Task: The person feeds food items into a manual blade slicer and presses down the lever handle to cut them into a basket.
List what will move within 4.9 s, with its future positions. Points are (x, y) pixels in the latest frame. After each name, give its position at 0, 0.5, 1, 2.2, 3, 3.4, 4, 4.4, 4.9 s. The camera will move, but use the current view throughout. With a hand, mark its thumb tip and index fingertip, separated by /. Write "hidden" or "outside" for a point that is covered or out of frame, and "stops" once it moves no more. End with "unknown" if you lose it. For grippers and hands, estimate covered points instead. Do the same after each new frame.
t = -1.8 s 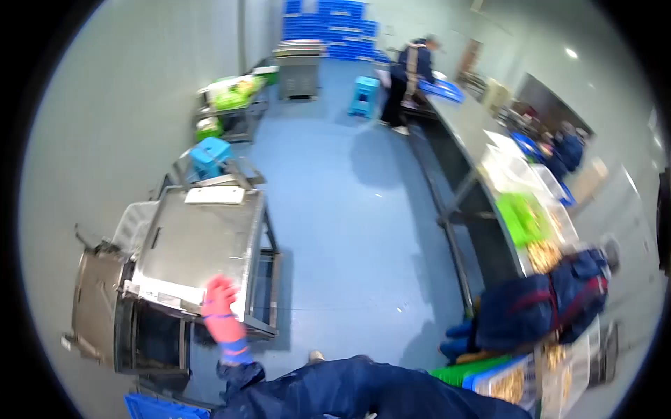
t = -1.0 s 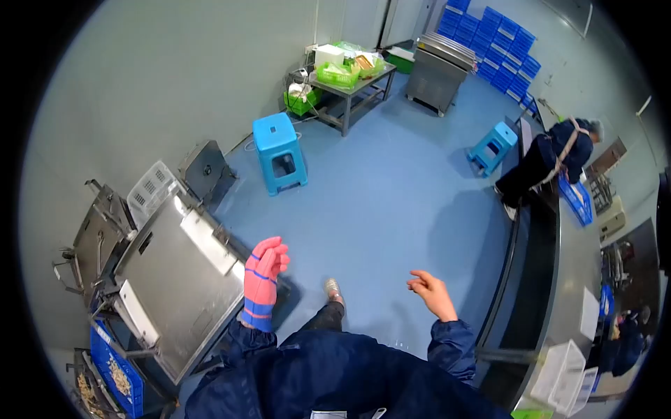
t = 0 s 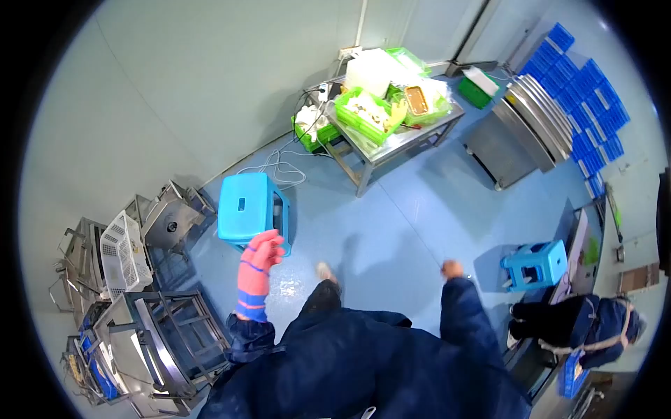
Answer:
yellow rubber glove: (396, 113) (396, 113) (396, 110) (415, 222) hidden hidden hidden hidden outside
left hand: (266, 244)/(274, 234) (296, 133)/(297, 133) (335, 235)/(336, 239) (417, 369)/(417, 366) (414, 382)/(415, 379) outside outside outside unknown
right hand: (440, 270)/(441, 274) (407, 131)/(406, 133) (393, 112)/(400, 110) (412, 216)/(404, 229) (292, 382)/(296, 375) outside outside outside outside

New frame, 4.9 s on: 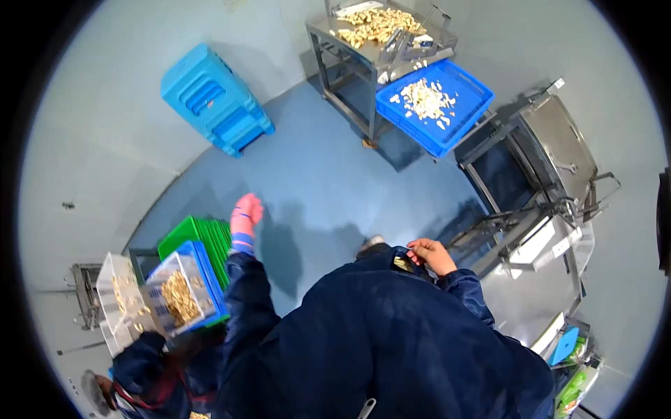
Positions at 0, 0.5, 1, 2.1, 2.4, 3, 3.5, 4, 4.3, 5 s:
yellow rubber glove: (403, 262) (385, 143) hidden hidden hidden hidden hidden hidden hidden hidden
pale mushroom: hidden hidden hidden hidden hidden hidden hidden hidden (397, 20) (413, 50)
left hand: (247, 203)/(251, 201) (234, 169)/(237, 172) (359, 30)/(361, 30) (411, 46)/(414, 45) (412, 45)/(416, 43) (412, 49)/(416, 48) (413, 48)/(416, 47) (411, 31)/(415, 31) (393, 22)/(397, 23) (410, 51)/(413, 48)
right hand: (416, 247)/(410, 247) (393, 106)/(388, 109) (392, 40)/(399, 41) (398, 37)/(395, 39) (396, 43)/(392, 44) (396, 41)/(393, 43) (396, 43)/(392, 44) (394, 49)/(390, 50) (394, 48)/(391, 49) (399, 40)/(393, 41)

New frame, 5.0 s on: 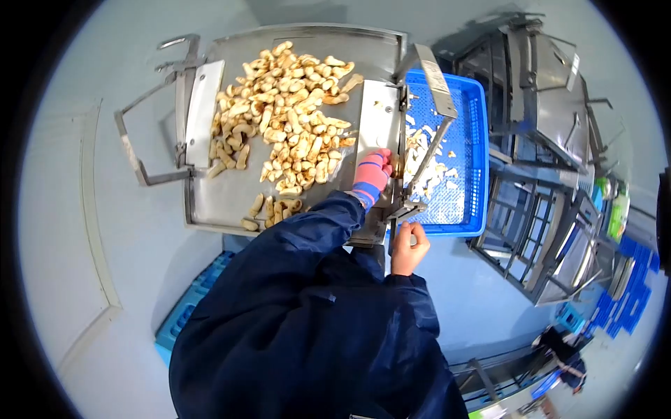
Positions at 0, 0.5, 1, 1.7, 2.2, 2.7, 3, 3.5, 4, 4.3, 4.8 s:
pale mushroom: (393, 161) (395, 156) (400, 157) (406, 154) hidden hidden hidden hidden hidden hidden hidden
pale mushroom: hidden hidden hidden hidden (356, 113) (395, 156) (396, 154) (397, 155) (400, 155) hidden hidden
pale mushroom: hidden hidden hidden hidden hidden (347, 138) (347, 138) (347, 138) (347, 138) (364, 144) (392, 156)
left hand: (389, 166)/(388, 154) (392, 166)/(393, 152) (394, 165)/(395, 152) (404, 158)/(404, 153) (363, 125)/(361, 120) (390, 162)/(392, 147) (392, 161)/(393, 150) (394, 159)/(395, 150) (400, 155)/(398, 150) (374, 149)/(372, 135) (392, 161)/(386, 150)

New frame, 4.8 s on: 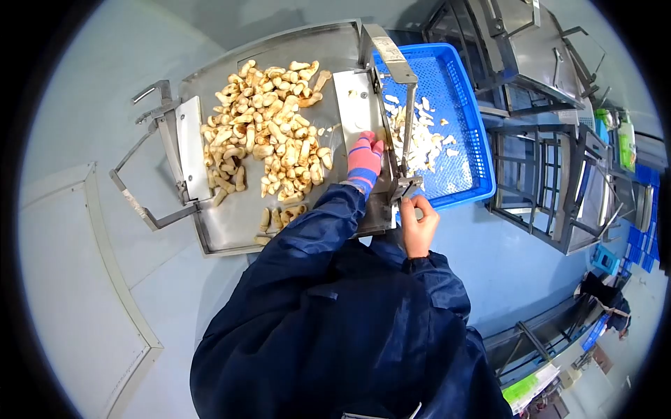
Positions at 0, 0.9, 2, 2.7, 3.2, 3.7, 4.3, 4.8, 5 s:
pale mushroom: hidden hidden hidden hidden hidden hidden hidden (334, 161) (361, 130)
left hand: (380, 144)/(372, 134) (384, 148)/(378, 134) (382, 149)/(378, 136) (380, 145)/(378, 136) (360, 104)/(358, 90) (380, 164)/(383, 151) (416, 101)/(420, 91) (328, 158)/(334, 153) (359, 134)/(360, 134)

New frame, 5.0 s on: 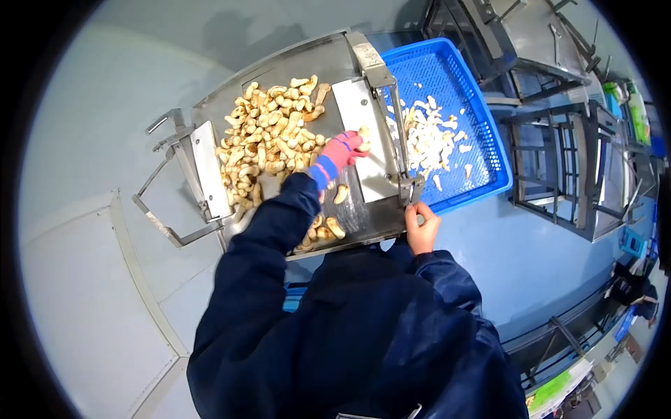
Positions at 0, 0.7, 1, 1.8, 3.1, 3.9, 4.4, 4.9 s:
pale mushroom: (364, 137) (380, 143) (384, 142) hidden hidden hidden hidden hidden
left hand: (361, 141)/(363, 141) (384, 151)/(376, 136) (387, 152)/(379, 136) (385, 150)/(381, 137) (396, 140)/(390, 131) (383, 136)/(378, 133) (383, 155)/(379, 140) (384, 151)/(382, 137)

